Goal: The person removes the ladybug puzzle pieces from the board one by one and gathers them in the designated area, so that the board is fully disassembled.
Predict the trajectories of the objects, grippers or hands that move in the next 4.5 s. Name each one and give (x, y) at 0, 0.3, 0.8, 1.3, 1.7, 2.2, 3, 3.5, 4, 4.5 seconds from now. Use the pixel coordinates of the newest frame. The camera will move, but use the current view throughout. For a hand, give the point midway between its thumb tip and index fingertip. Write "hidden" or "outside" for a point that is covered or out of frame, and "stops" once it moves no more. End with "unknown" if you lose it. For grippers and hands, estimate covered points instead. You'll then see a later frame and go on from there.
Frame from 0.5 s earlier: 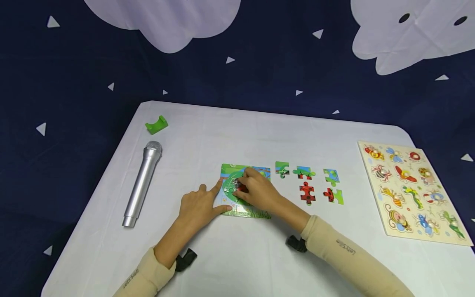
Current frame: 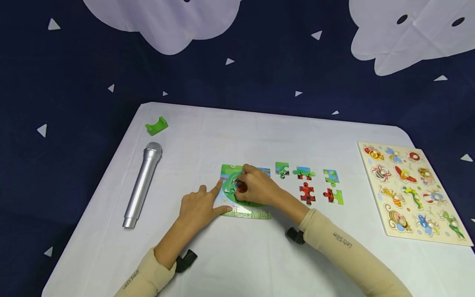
green and red ladybug-head puzzle piece: (235, 186) (245, 186) (275, 189) (284, 190) (285, 190) stops
light green grass corner puzzle piece: (262, 211) (262, 211) (262, 211) (262, 211) (262, 211) (262, 211) (262, 209) (262, 208) (274, 207) (314, 212)
left hand: (227, 195) (227, 195) (227, 195) (227, 195) (227, 195) (239, 205) (244, 208) stops
right hand: (237, 189) (248, 188) (277, 190) (286, 191) (284, 191) (266, 204) (260, 207) (262, 207) (274, 206) (315, 212)

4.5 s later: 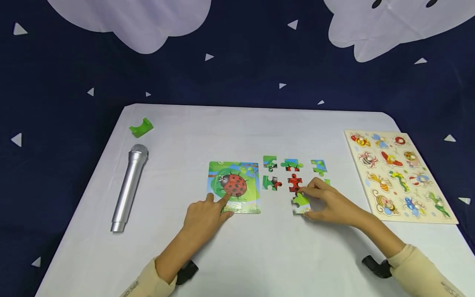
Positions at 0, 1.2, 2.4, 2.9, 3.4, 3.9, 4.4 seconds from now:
light green grass corner puzzle piece: (301, 204) (327, 203) stops
grass edge puzzle piece with ladybug legs: (235, 205) (235, 205) (235, 205) (232, 204) (234, 200) (266, 201) (296, 207)
left hand: (232, 205) (231, 204) (219, 206) stops
right hand: (303, 204) (314, 204) (239, 202) (239, 202) (241, 203) (272, 203) (303, 210)

